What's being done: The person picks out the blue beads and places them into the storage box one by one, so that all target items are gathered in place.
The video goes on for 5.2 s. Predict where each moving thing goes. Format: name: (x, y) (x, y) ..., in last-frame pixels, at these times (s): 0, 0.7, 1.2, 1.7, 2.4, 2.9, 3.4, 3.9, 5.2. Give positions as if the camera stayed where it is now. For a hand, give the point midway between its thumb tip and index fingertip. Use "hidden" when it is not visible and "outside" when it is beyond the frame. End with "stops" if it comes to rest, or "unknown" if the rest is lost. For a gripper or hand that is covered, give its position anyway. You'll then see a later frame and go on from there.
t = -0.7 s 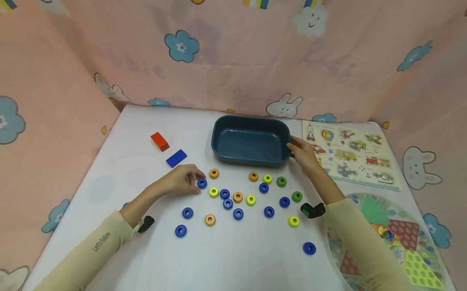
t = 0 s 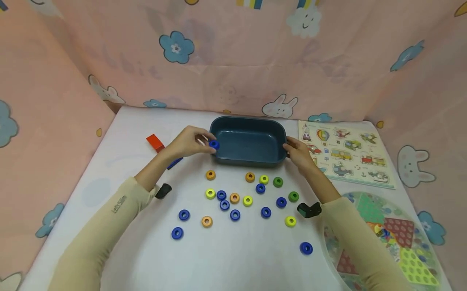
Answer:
blue ring bead: (215, 145) (233, 136) stops
blue ring bead: (184, 215) (184, 215) (184, 215) (184, 215) (184, 211) (211, 150) (234, 132) (240, 144) (240, 144)
left hand: (216, 148) (235, 134) (223, 138) (192, 192) (187, 213) (213, 153) (236, 133) (242, 135) (180, 236)

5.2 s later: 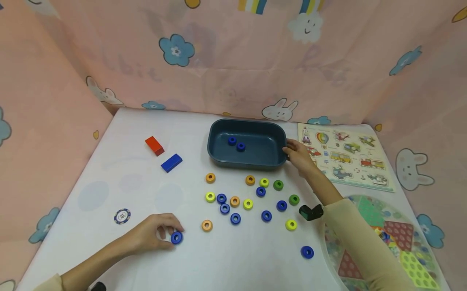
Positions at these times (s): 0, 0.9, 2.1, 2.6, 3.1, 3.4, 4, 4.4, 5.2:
blue ring bead: (177, 238) (218, 152) (253, 138) stops
blue ring bead: (307, 252) (307, 252) (307, 252) (307, 252) (307, 252) (307, 250) (307, 248) (287, 180) (253, 148)
left hand: (180, 241) (221, 154) (221, 121) (212, 138) stops
right hand: (287, 143) (286, 143) (287, 143) (289, 144) (301, 208) (303, 246) (306, 249) (289, 183) (257, 141)

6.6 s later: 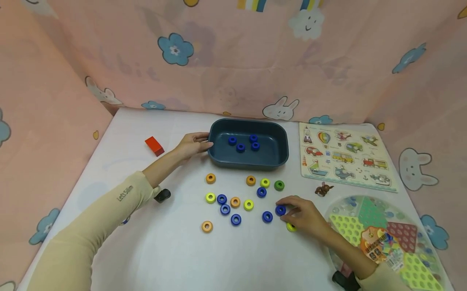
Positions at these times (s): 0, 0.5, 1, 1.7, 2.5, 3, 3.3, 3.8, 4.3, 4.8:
blue ring bead: (280, 210) (277, 176) (250, 134) (244, 135) stops
blue ring bead: (267, 217) (267, 217) (267, 217) (267, 217) (267, 217) (267, 218) (268, 212) (262, 154) (256, 136) (252, 154)
right hand: (280, 212) (276, 178) (251, 135) (255, 136) (268, 203) (268, 220) (268, 213) (264, 156) (257, 136) (259, 139)

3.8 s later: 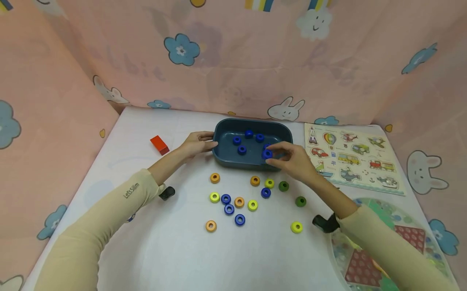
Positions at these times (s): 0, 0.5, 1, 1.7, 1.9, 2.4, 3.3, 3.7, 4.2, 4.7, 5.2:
blue ring bead: (267, 154) (260, 136) (257, 155) stops
blue ring bead: (266, 192) (266, 192) (266, 192) (266, 192) (264, 193) (262, 193) (262, 146) (259, 136) (257, 144) stops
right hand: (269, 157) (261, 136) (264, 139) (270, 191) (267, 196) (262, 195) (262, 148) (258, 136) (258, 144) (246, 202) (238, 226)

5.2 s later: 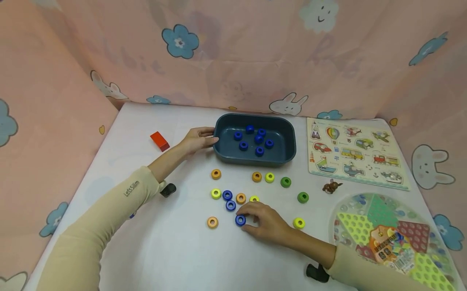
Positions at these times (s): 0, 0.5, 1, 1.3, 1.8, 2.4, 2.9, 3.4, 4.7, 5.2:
blue ring bead: (240, 220) (242, 213) (250, 155) (252, 134) (248, 141) stops
blue ring bead: (227, 195) (227, 195) (227, 195) (227, 195) (227, 195) (227, 195) (227, 195) (219, 202) (260, 133) (257, 143)
right hand: (240, 223) (241, 215) (249, 157) (252, 135) (253, 133) (244, 167) (228, 196) (218, 204) (260, 133) (256, 143)

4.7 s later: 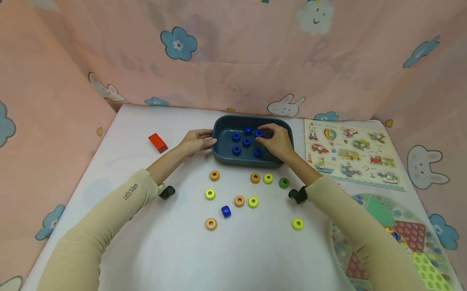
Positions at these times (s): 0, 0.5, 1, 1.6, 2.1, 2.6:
blue ring bead: (258, 134) (255, 144) (255, 144) (255, 144) (255, 144) hidden
blue ring bead: (226, 212) (226, 212) (226, 212) (226, 211) (226, 206) (238, 155)
right hand: (258, 134) (254, 144) (230, 184) (225, 214) (225, 209) (239, 158)

